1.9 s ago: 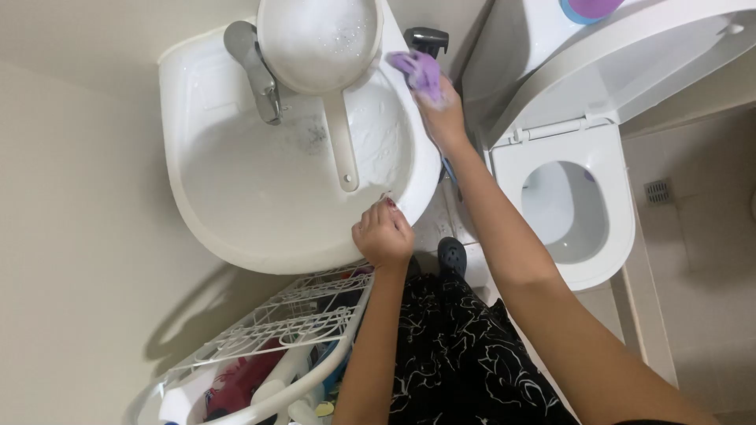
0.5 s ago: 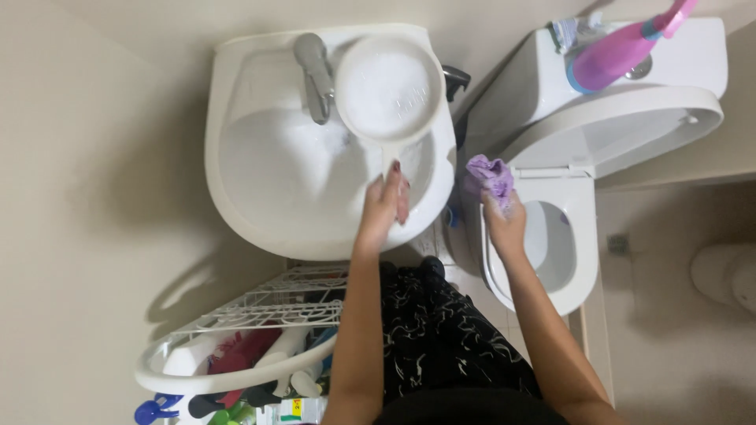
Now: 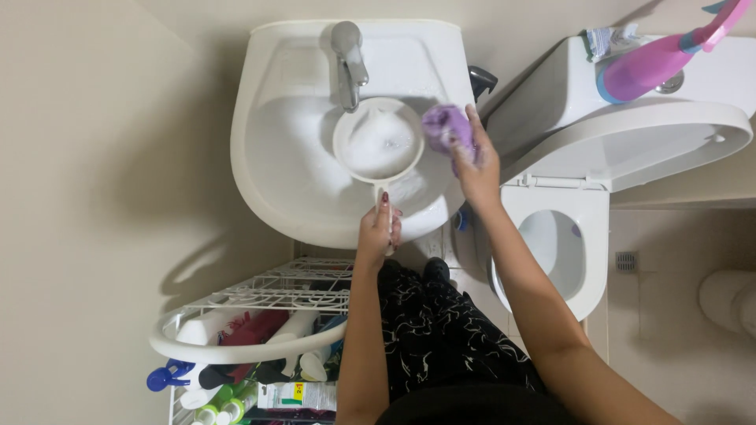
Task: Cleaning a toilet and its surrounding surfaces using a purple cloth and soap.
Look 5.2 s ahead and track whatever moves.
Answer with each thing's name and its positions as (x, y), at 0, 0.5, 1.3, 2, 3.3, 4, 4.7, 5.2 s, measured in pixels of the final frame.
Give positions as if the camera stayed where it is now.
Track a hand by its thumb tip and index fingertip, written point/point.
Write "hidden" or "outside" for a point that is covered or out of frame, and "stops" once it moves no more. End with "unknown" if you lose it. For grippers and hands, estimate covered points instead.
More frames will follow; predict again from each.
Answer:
purple cloth: (448, 129) (448, 107) (423, 85) (344, 123) (338, 156) (352, 134) (490, 212) (590, 298)
white plastic water dipper: (379, 145) (342, 154) (347, 156) (339, 156) (354, 154) stops
left hand: (382, 198)/(399, 215) (356, 193)/(379, 197) (368, 179)/(368, 188) (368, 191)/(369, 199) (365, 194)/(376, 188) (368, 199)/(367, 193) (430, 215)/(410, 195) (527, 272)/(541, 259)
right hand: (457, 143)/(463, 124) (446, 128)/(444, 100) (428, 107)/(406, 72) (347, 137)/(328, 114) (337, 151)/(338, 145) (351, 149)/(354, 140) (511, 202)/(479, 177) (600, 294)/(599, 281)

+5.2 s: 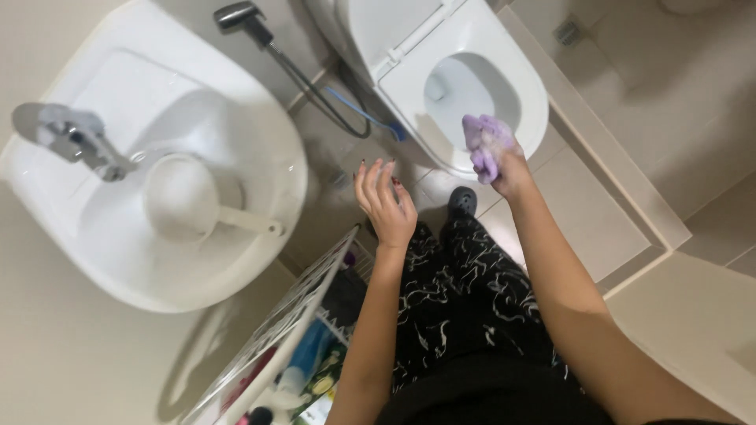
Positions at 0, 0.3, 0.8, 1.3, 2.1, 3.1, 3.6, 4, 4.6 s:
purple cloth: (487, 144) (518, 148) (518, 168) (533, 166) (535, 112) (609, 63) (579, 61) (542, 76) (507, 160)
left hand: (395, 183)/(389, 164) (480, 168)/(480, 149) (479, 187)/(477, 173) (482, 189)/(477, 178) (473, 180)/(449, 175) (552, 182)/(524, 203) (568, 144)/(556, 162) (572, 138)/(564, 151) (568, 163)/(560, 172)
right hand: (489, 135)/(485, 120) (513, 136)/(512, 135) (509, 162)/(515, 158) (527, 172)/(534, 161) (533, 116)/(524, 93) (628, 29)/(583, 56) (557, 53)/(557, 58) (556, 80)/(538, 82) (515, 155)/(505, 163)

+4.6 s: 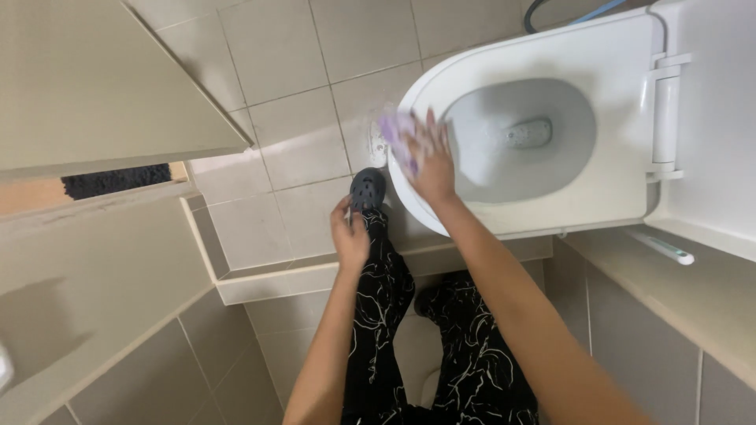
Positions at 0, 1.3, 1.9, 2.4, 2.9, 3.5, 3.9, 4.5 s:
purple cloth: (402, 139) (527, 29) (615, 29) (608, 25) (607, 162) (577, 198) (566, 223) (541, 228)
left hand: (355, 212)/(348, 198) (430, 164)/(386, 133) (429, 168)/(388, 133) (432, 170)/(387, 134) (430, 172)/(382, 138) (458, 241)/(434, 215) (514, 236)/(502, 227) (520, 186)/(512, 192)
right hand: (402, 154)/(400, 133) (511, 29)/(516, 12) (604, 49)/(624, 21) (589, 53)/(603, 18) (592, 182)/(613, 155) (582, 208)/(585, 198) (609, 202)/(613, 187) (574, 227)/(569, 210)

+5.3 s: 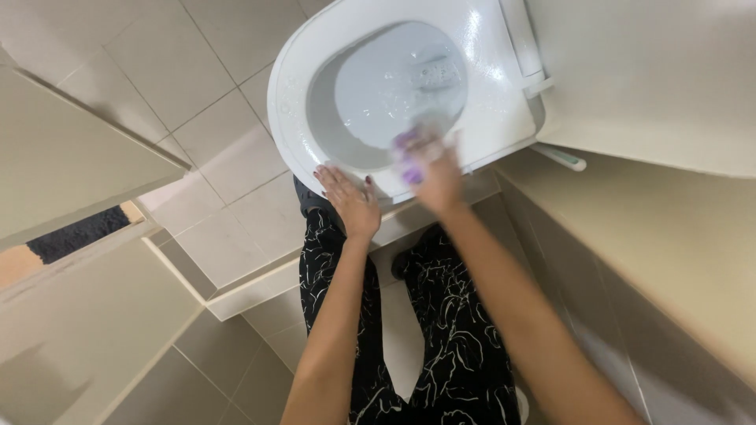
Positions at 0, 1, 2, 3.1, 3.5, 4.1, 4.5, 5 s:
purple cloth: (413, 155) (383, 182) (514, 221) (613, 322) (674, 322) (381, 202) (444, 167) (403, 186)
white toilet seat: (395, 92) (395, 92) (404, 106) (669, 3) (649, 20) (616, 59) stops
left hand: (368, 178)/(327, 165) (329, 163)/(300, 164) (317, 183)/(292, 189) outside outside (366, 190)/(365, 178) (322, 207)/(331, 211) (283, 217)/(295, 216)
right hand: (409, 170)/(402, 139) (376, 199)/(368, 183) (545, 213)/(531, 188) (694, 354)/(633, 285) (723, 338)/(722, 296) (350, 247)/(352, 209) (428, 163)/(449, 157) (384, 197)/(391, 178)

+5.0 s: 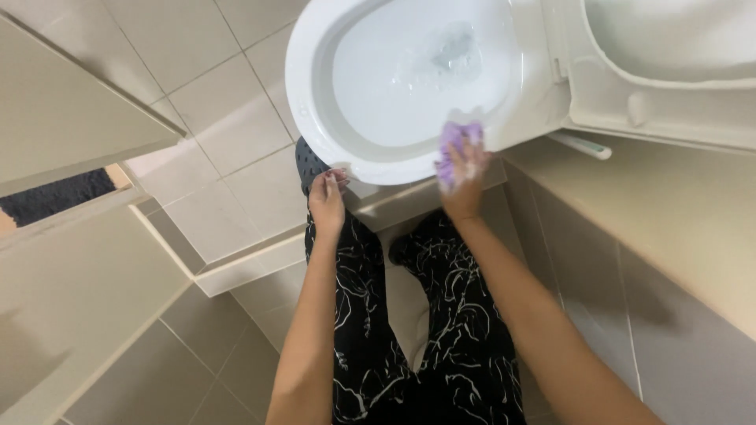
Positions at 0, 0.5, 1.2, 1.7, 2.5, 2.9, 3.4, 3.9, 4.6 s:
purple cloth: (458, 149) (485, 131) (544, 164) (461, 143) (359, 176) (339, 225) (378, 235) (334, 218) (347, 196)
left hand: (329, 175)/(340, 176) (378, 184)/(382, 179) (503, 166)/(492, 152) (395, 195)/(395, 190) (336, 187)/(345, 183) (327, 205)/(344, 201) (353, 248)/(364, 229) (319, 233)/(323, 211) (288, 228)/(291, 213)
right hand: (437, 160)/(447, 141) (483, 150)/(483, 127) (533, 167)/(553, 153) (443, 133)/(463, 125) (359, 188)/(358, 151) (325, 233)/(339, 203) (385, 217)/(391, 224) (332, 222)/(347, 214) (396, 184)/(425, 171)

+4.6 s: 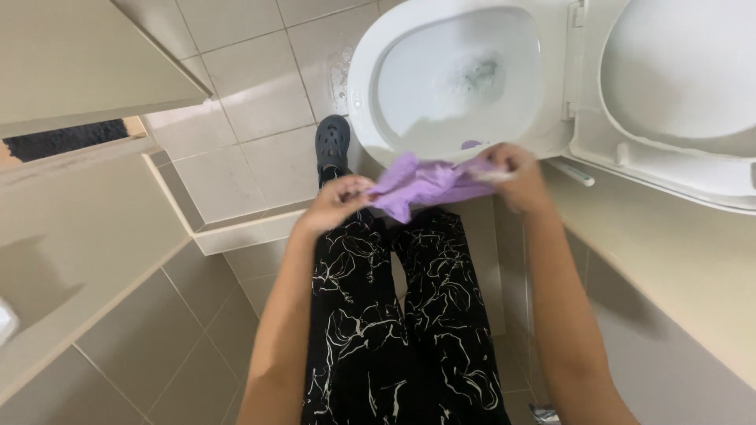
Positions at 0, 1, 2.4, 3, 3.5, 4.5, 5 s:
purple cloth: (428, 184) (368, 181) (433, 165) (491, 194) (458, 154) (458, 173) (381, 114)
left hand: (372, 202)/(374, 190) (367, 163)/(375, 154) (380, 178)/(372, 167) (361, 202)/(358, 193) (437, 186)/(450, 160) (457, 214)/(456, 191) (373, 170)/(373, 155)
right hand: (468, 181)/(495, 175) (363, 252)/(327, 225) (479, 200)/(473, 191) (609, 206)/(618, 191) (454, 184)/(475, 152) (470, 168)/(466, 159) (359, 142)/(348, 114)

